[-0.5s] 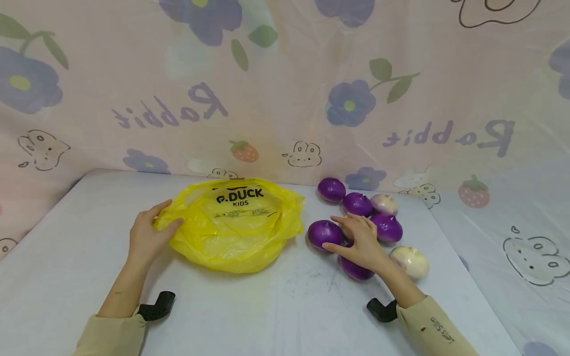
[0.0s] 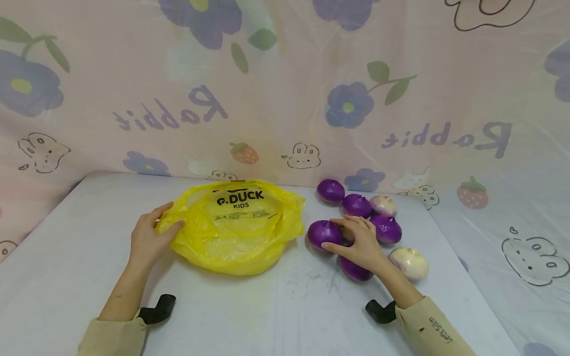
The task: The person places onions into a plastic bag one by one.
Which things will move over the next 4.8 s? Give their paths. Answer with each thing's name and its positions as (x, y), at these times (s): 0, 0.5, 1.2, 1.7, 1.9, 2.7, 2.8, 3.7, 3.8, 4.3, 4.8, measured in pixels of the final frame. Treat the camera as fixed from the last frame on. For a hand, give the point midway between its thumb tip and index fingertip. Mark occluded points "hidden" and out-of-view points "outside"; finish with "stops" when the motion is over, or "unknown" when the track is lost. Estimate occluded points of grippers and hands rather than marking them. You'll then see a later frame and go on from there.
purple onion: (324, 235) (328, 222) (317, 206) (299, 196) (293, 195) (262, 202) (261, 204) (259, 214) stops
right hand: (331, 234) (336, 222) (326, 206) (307, 195) (300, 193) (266, 201) (263, 202) (261, 212) (261, 211) (272, 200) (292, 197)

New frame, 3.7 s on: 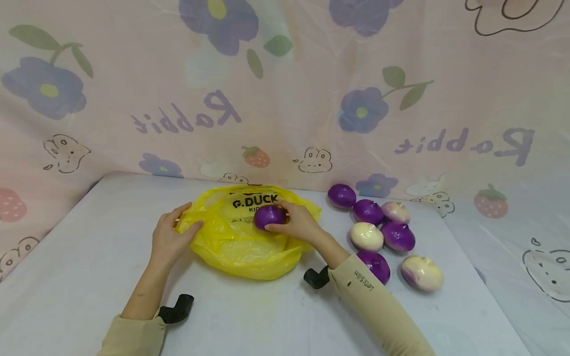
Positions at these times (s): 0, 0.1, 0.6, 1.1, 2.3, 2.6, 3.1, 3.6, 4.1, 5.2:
white onion: (366, 236) (366, 236) (366, 236) (366, 236) (366, 236) (366, 236) (367, 235) (359, 230) (345, 213) (290, 195)
right hand: (272, 216) (272, 214) (283, 204) (304, 201) (355, 217) (363, 221) (369, 232) (362, 227) (348, 210) (291, 194)

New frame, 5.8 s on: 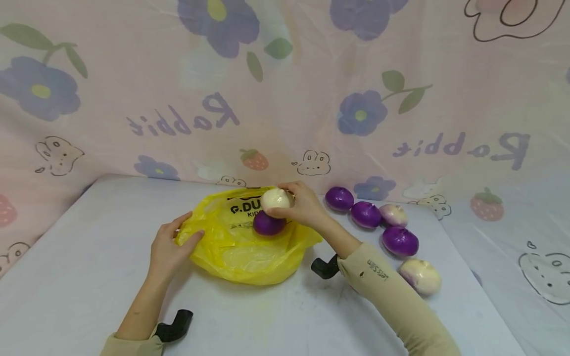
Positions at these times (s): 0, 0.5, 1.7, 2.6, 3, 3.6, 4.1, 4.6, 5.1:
white onion: (276, 202) (257, 205) (282, 207) (280, 221) stops
right hand: (275, 200) (257, 203) (283, 205) (279, 215) (292, 204) (323, 190) (341, 181) (340, 188) (340, 194)

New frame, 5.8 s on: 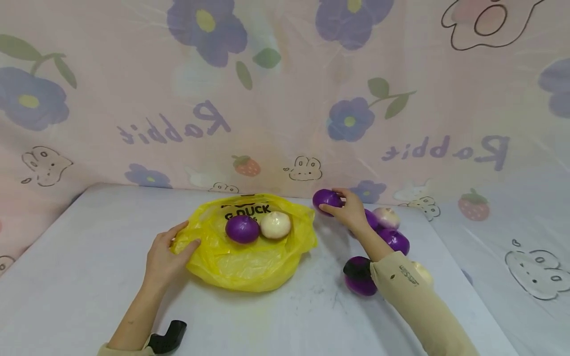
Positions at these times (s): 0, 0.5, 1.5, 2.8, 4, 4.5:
purple onion: (327, 202) (319, 200) (286, 218) (271, 246) stops
right hand: (331, 198) (322, 197) (287, 217) (270, 246) (308, 220) (338, 211)

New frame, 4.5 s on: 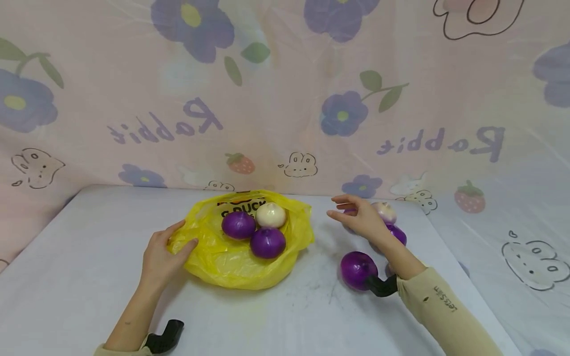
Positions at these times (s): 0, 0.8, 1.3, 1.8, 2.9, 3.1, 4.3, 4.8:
purple onion: (354, 214) (354, 214) (357, 217) (354, 217) (333, 205) (326, 204) (270, 216) (251, 232)
right hand: (333, 208) (357, 207) (359, 211) (356, 214) (336, 203) (329, 202) (271, 215) (252, 231)

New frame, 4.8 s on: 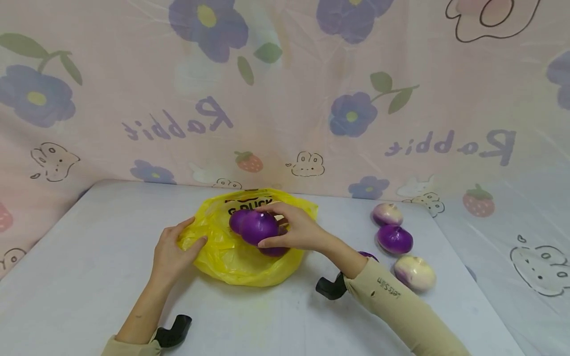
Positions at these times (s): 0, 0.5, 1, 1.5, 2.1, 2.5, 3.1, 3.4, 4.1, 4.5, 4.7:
purple onion: (259, 228) (246, 242) (244, 245) (243, 251) stops
right hand: (260, 229) (247, 242) (243, 245) (244, 251) (262, 238) (282, 232) (304, 234) (315, 235) (340, 247) (349, 255) (350, 259)

